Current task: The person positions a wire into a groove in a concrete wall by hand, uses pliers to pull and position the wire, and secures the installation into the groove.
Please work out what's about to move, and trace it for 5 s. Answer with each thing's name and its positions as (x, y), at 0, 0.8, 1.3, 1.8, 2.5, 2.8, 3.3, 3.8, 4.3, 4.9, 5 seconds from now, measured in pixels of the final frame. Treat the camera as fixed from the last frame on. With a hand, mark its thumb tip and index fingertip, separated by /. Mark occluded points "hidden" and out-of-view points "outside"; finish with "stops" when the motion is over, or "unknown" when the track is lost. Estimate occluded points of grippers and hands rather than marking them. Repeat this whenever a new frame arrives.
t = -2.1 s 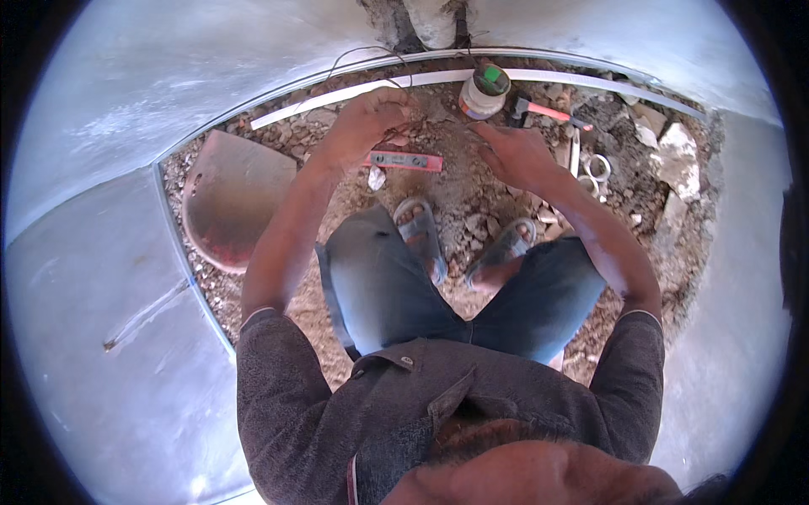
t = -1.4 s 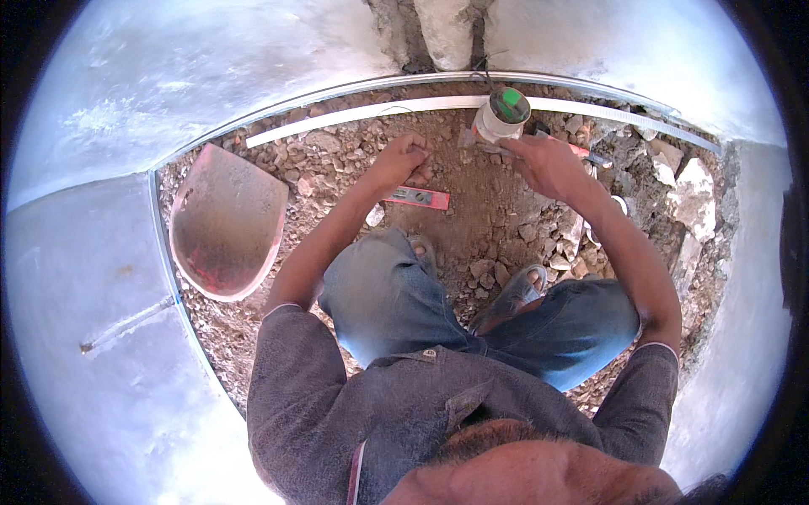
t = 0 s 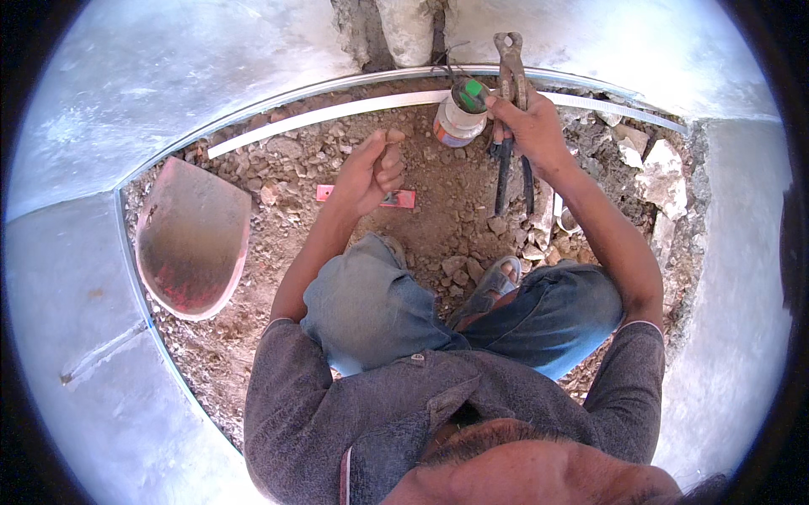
twisted metal wire: (389, 131) (396, 141) (337, 95) (406, 44) (381, 78) (398, 71) (399, 72) (381, 86) (388, 128) (287, 157) (274, 208)
black-handled pincer pliers: (512, 111) (520, 105) (514, 116) (496, 126) (520, 109) (566, 98) (477, 143) (459, 150) (428, 190) (464, 155) (473, 145)
left hand: (379, 134)/(397, 140) (396, 151)/(407, 141) (349, 110)/(359, 103) (381, 93)/(386, 81) (383, 101)/(383, 93) (389, 95)/(390, 82) (400, 97)/(419, 86) (388, 94)/(394, 95) (386, 116)/(391, 114) (291, 162)/(292, 150) (277, 216)/(275, 205)
right hand: (489, 97)/(495, 104) (490, 118)/(493, 109) (497, 105)/(500, 99) (454, 125)/(461, 113) (489, 109)/(500, 99) (520, 103)/(533, 96) (449, 148)/(454, 139) (440, 170)/(440, 137) (410, 208)/(411, 167) (438, 164)/(441, 151) (447, 155)/(451, 143)

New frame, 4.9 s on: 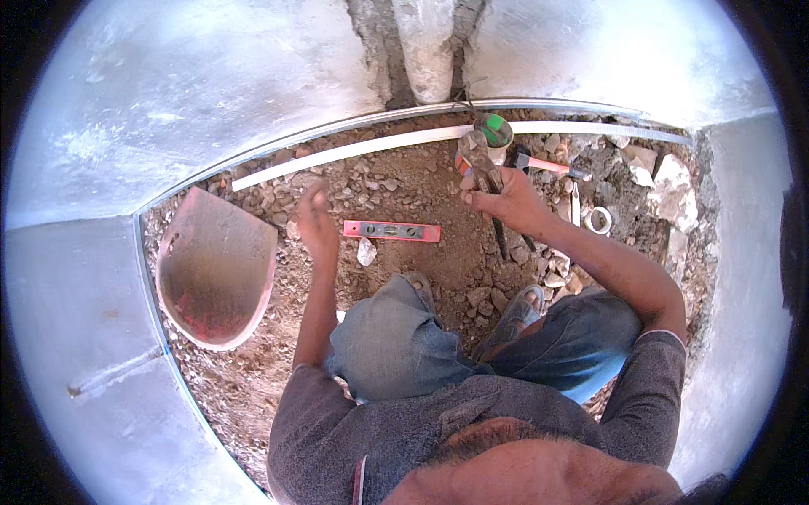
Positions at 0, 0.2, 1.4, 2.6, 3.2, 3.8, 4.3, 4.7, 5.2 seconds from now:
twisted metal wire: (316, 193) (301, 243) (344, 225) outside outside outside (663, 20) (692, 39) (718, 68)
black-handled pincer pliers: (492, 189) (499, 181) (473, 224) (498, 233) stops
left hand: (320, 198)/(320, 187) (305, 252)/(302, 240) (349, 226)/(358, 230) outside outside (652, 40)/(640, 9) (654, 72)/(652, 42) (643, 62)/(653, 44) (660, 96)/(657, 86)
right hand: (465, 199)/(466, 187) (472, 190)/(475, 178) (448, 201)/(450, 194) (706, 85)/(662, 38) (666, 117)/(667, 97) (682, 108)/(676, 112) (664, 103)/(657, 90) (691, 112)/(680, 103) (683, 111)/(686, 94)

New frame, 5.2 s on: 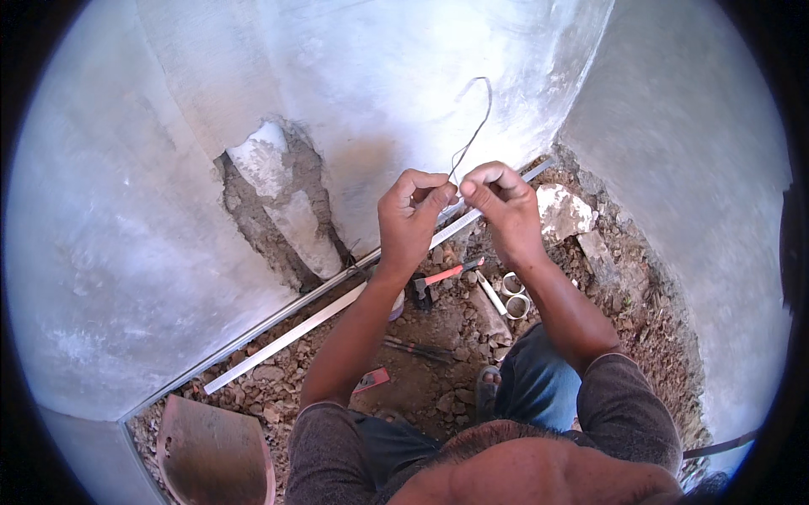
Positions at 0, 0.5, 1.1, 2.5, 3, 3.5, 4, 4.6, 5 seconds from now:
twisted metal wire: (478, 129) (504, 149) (486, 168) (482, 167) (493, 172) (454, 174) (492, 171) (487, 152) (482, 146)
left hand: (450, 191)/(445, 186) (473, 205)/(470, 199) (449, 205)/(448, 200) (448, 197)/(450, 195) (457, 202)/(469, 208) (422, 179)/(437, 187) (443, 194)/(443, 194) (445, 191)/(449, 195) (452, 194)/(453, 192)
right hand: (463, 191)/(463, 175) (472, 177)/(466, 179) (459, 188)/(453, 174) (457, 186)/(464, 183) (466, 175)/(466, 173) (470, 180)/(465, 183) (462, 186)/(456, 193) (457, 187)/(453, 181) (459, 193)/(452, 186)

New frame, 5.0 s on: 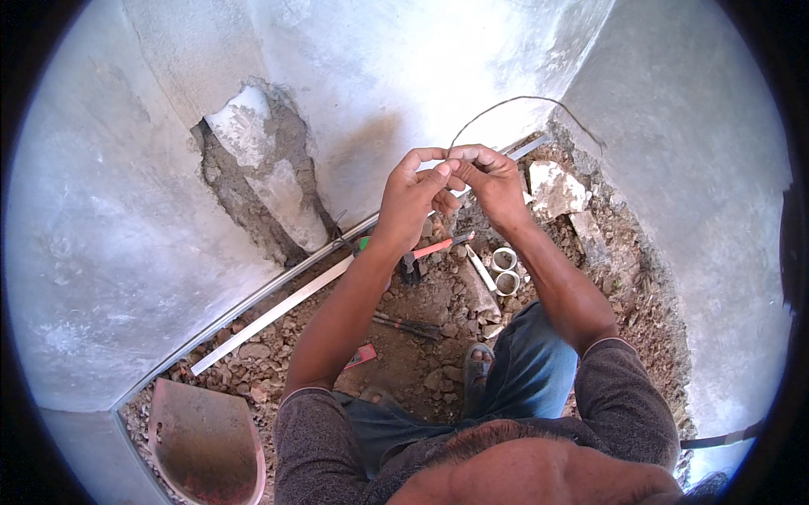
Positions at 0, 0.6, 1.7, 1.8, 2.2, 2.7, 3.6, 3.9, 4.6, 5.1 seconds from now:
twisted metal wire: (480, 115) (471, 112) (398, 126) (373, 118) (387, 115) (399, 110) (393, 109) (392, 113) (394, 114) (361, 118)
left hand: (447, 164)/(448, 161) (456, 174)/(446, 169) (406, 150)/(409, 150) (395, 142)/(401, 142) (397, 139)/(404, 137) (419, 160)/(415, 143) (422, 166)/(411, 131) (418, 174)/(407, 134) (411, 158)/(407, 136) (393, 132)/(402, 130)
right hand: (454, 163)/(447, 155) (453, 165)/(450, 166) (444, 191)/(442, 183) (446, 176)/(444, 169) (446, 184)/(445, 187) (443, 189)/(446, 193) (445, 173)/(450, 177) (441, 180)/(440, 172) (459, 168)/(456, 168) (447, 175)/(446, 165)

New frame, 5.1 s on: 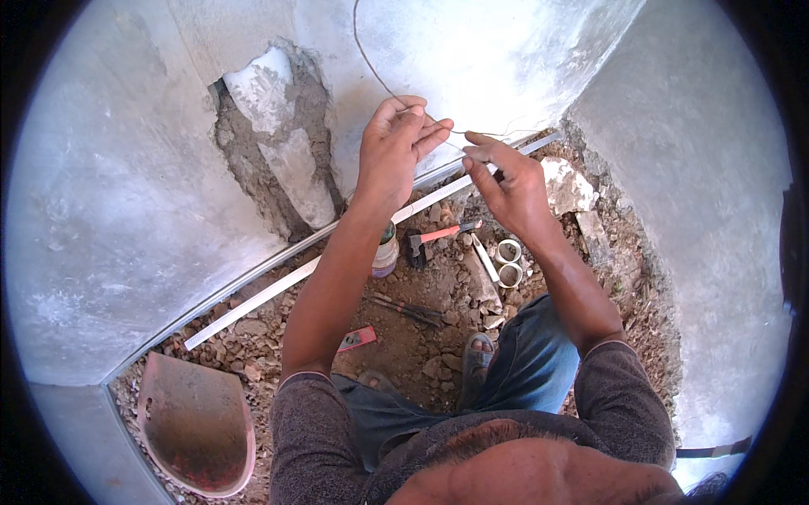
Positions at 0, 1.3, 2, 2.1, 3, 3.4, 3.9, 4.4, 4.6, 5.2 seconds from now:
twisted metal wire: (388, 91) (419, 95) (469, 157) (466, 156) (453, 129) (452, 125) (439, 115) (446, 140) (451, 163) (453, 134)
left hand: (420, 108)/(429, 107) (421, 124)/(414, 118) (456, 172)/(458, 164) (459, 172)/(460, 164) (436, 147)/(435, 146) (436, 145)/(439, 135) (427, 127)/(443, 128) (420, 157)/(427, 145) (427, 166)/(433, 162) (437, 145)/(443, 144)
right hand: (471, 157)/(470, 147) (481, 172)/(472, 170) (504, 149)/(499, 144) (501, 151)/(497, 147) (466, 171)/(465, 175) (488, 144)/(477, 148) (475, 155)/(464, 156) (517, 129)/(513, 123) (517, 130)/(513, 123) (461, 172)/(457, 143)

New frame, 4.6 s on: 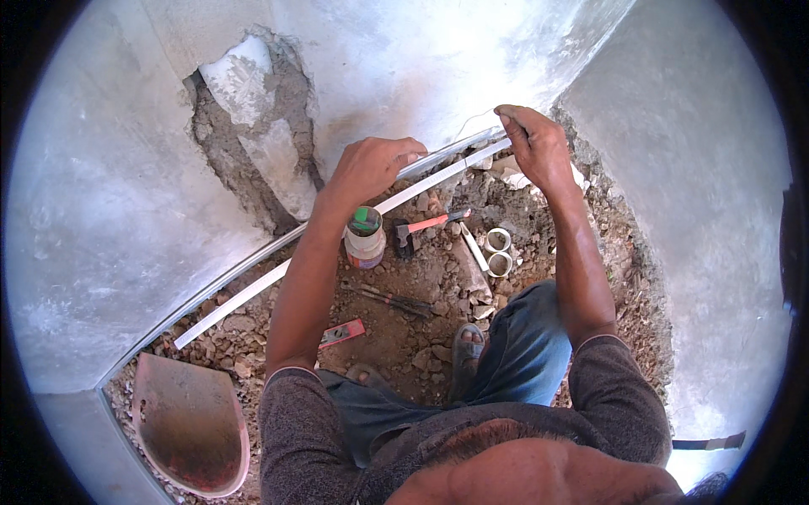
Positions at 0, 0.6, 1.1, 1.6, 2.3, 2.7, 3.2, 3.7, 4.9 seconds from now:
twisted metal wire: (436, 151) (438, 122) (439, 135) (424, 131) (431, 119) (459, 160) (438, 132) (442, 141) (424, 141)
left hand: (411, 156)/(417, 151) (421, 133)/(428, 132) (441, 153)/(450, 131) (427, 141)/(433, 146) (418, 134)/(420, 122) (439, 167)/(453, 158) (418, 137)/(424, 128) (426, 141)/(432, 137) (434, 144)/(431, 143)
right hand: (506, 117)/(501, 111) (446, 161)/(442, 132) (451, 166)/(445, 174) (437, 189)/(432, 191) (442, 158)/(442, 149) (479, 141)/(480, 137) (445, 165)/(435, 168) (458, 166)/(452, 171) (433, 195)/(431, 186)

